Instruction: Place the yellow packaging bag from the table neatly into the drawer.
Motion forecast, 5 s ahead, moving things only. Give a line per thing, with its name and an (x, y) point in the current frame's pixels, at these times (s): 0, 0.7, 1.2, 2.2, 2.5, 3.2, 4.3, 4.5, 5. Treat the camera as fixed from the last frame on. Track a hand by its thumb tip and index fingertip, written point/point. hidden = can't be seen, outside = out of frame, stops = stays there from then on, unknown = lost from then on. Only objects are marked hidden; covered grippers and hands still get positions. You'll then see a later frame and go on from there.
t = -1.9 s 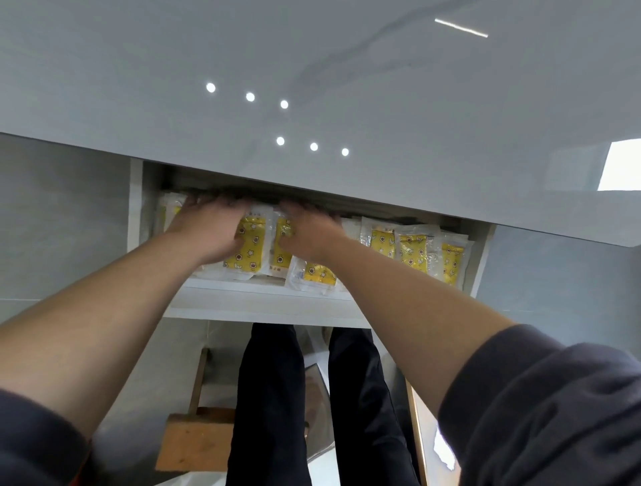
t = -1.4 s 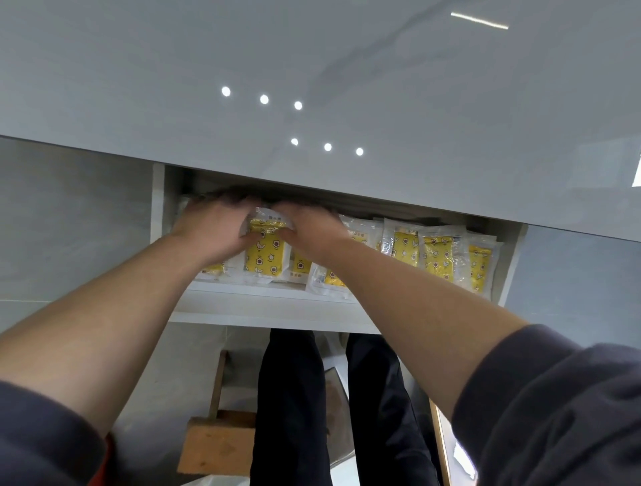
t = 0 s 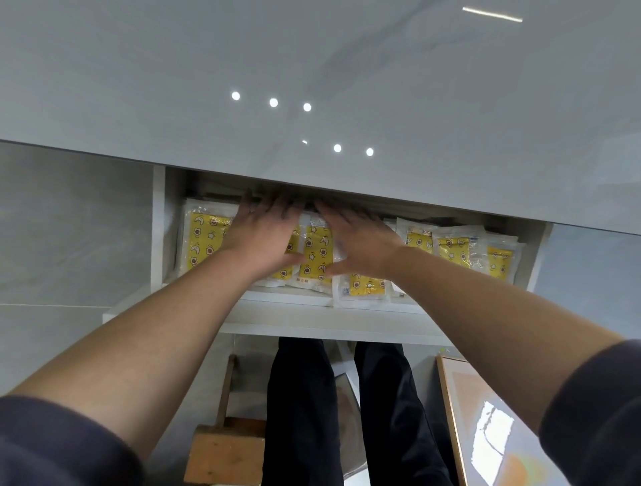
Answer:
yellow packet in clear wrapper: hidden (275, 269) (269, 246) stops
yellow packet in clear wrapper: (317, 253) (317, 253) (319, 272) (320, 250) stops
yellow packet in clear wrapper: (366, 281) (368, 276) (371, 274) (402, 270) (409, 264) (428, 250) stops
yellow packet in clear wrapper: (419, 243) (419, 243) (419, 243) (417, 266) (416, 264) (420, 265) (427, 263) (426, 270) (422, 273)
yellow packet in clear wrapper: (454, 252) (454, 252) (454, 252) (461, 284) (460, 281) (458, 264) (459, 275) stops
left hand: (307, 255)/(300, 194) (315, 249)/(312, 199) (351, 257)/(342, 203) (402, 264)/(388, 206) (402, 266)/(404, 214) (398, 291)/(412, 218) (433, 284)/(414, 228) (449, 255)/(432, 214) (442, 245)/(433, 215)
right hand: (324, 273)/(319, 200) (326, 244)/(333, 205) (349, 245)/(356, 208) (404, 261)/(405, 219) (422, 257)/(419, 226) (442, 285)/(440, 218) (459, 253)/(459, 233) (462, 245)/(459, 227) (460, 249)/(459, 225)

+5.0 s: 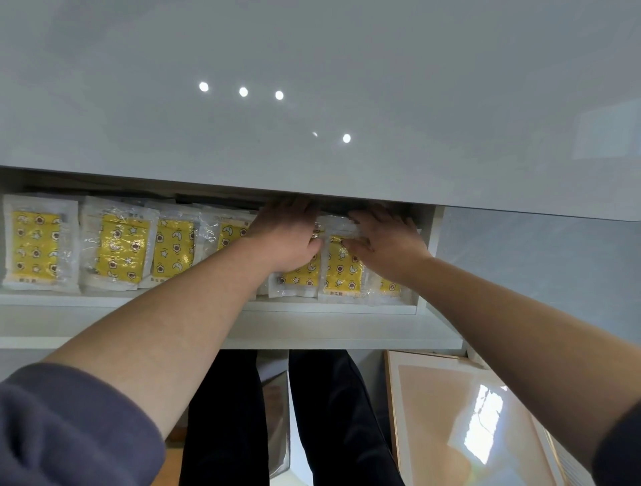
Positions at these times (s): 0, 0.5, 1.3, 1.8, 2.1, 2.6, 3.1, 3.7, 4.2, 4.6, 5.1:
yellow packet in clear wrapper: (121, 248) (121, 248) (121, 248) (121, 248) (121, 248) (121, 248) (121, 248) (121, 248) (121, 248) (121, 248) (107, 232)
yellow packet in clear wrapper: (173, 248) (173, 248) (173, 248) (173, 248) (173, 248) (173, 248) (173, 248) (173, 248) (173, 248) (178, 255) (184, 264)
yellow packet in clear wrapper: (302, 267) (307, 278) (299, 267) (296, 257) (297, 256) (288, 263) (288, 258) (288, 258) (289, 255) (290, 259) (292, 249)
yellow packet in clear wrapper: (344, 267) (343, 264) (336, 261) (333, 262) (331, 261) (351, 242) (351, 242) (351, 242) (336, 262) (324, 278) (326, 272)
left hand: (324, 234)/(319, 200) (336, 251)/(329, 206) (315, 259)/(306, 210) (281, 289)/(295, 208) (289, 285)/(296, 207) (234, 281)/(235, 206) (246, 283)/(241, 203) (240, 286)/(237, 208) (252, 270)/(244, 199) (251, 254)/(239, 203) (210, 236)/(197, 190)
right hand: (346, 237)/(352, 211) (352, 240)/(363, 214) (334, 262)/(343, 208) (328, 283)/(323, 207) (324, 281)/(327, 205) (275, 281)/(276, 203) (272, 280)/(278, 206) (271, 275)/(281, 209) (277, 265)/(281, 200) (282, 236)/(293, 196) (299, 234)/(318, 204)

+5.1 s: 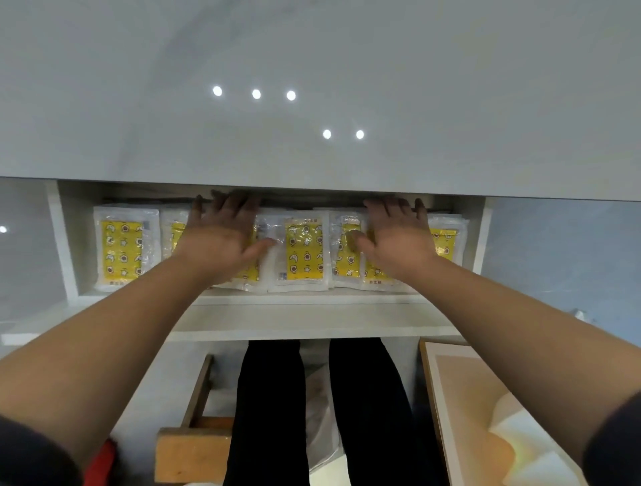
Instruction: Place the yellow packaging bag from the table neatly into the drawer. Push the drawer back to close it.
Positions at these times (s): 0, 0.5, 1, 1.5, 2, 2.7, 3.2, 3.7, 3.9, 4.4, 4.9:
white drawer: (275, 313) (275, 313) (275, 313) (275, 313) (275, 313) (276, 311) (271, 311) (271, 310) (275, 307) (272, 260) (268, 230)
yellow packet in clear wrapper: (180, 236) (195, 257) (195, 250) (194, 252) (182, 248) stops
yellow packet in clear wrapper: (249, 263) (240, 253) (240, 252) (240, 262) (235, 253) stops
yellow packet in clear wrapper: (303, 251) (275, 267) (285, 267) (303, 247) stops
yellow packet in clear wrapper: (379, 266) (384, 250) stops
left hand: (276, 236)/(257, 194) (213, 235)/(199, 194) (213, 261)/(205, 195) (204, 239)/(191, 200) (229, 319)/(231, 254) (251, 335)/(252, 273) (235, 282)/(246, 244) (228, 341)/(256, 301) (209, 326)/(254, 298) (203, 277)/(246, 244) (198, 246)/(224, 224)
right hand: (354, 230)/(367, 201) (255, 237)/(265, 202) (244, 246)/(256, 199) (214, 235)/(221, 205) (276, 318)/(287, 260) (299, 335)/(304, 287) (301, 301)/(299, 256) (317, 341)/(303, 305) (334, 328)/(309, 304) (341, 278)/(309, 252) (349, 244)/(318, 222)

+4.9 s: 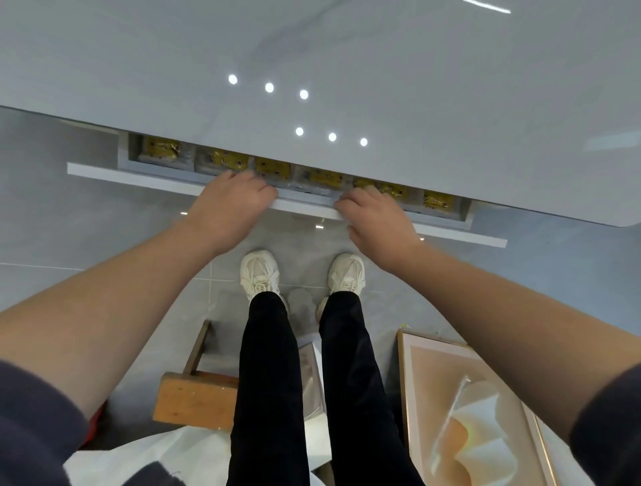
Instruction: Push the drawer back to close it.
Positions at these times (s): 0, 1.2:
left hand: (240, 207)/(264, 192) (272, 142)/(305, 81)
right hand: (362, 222)/(339, 202) (375, 165)/(331, 110)

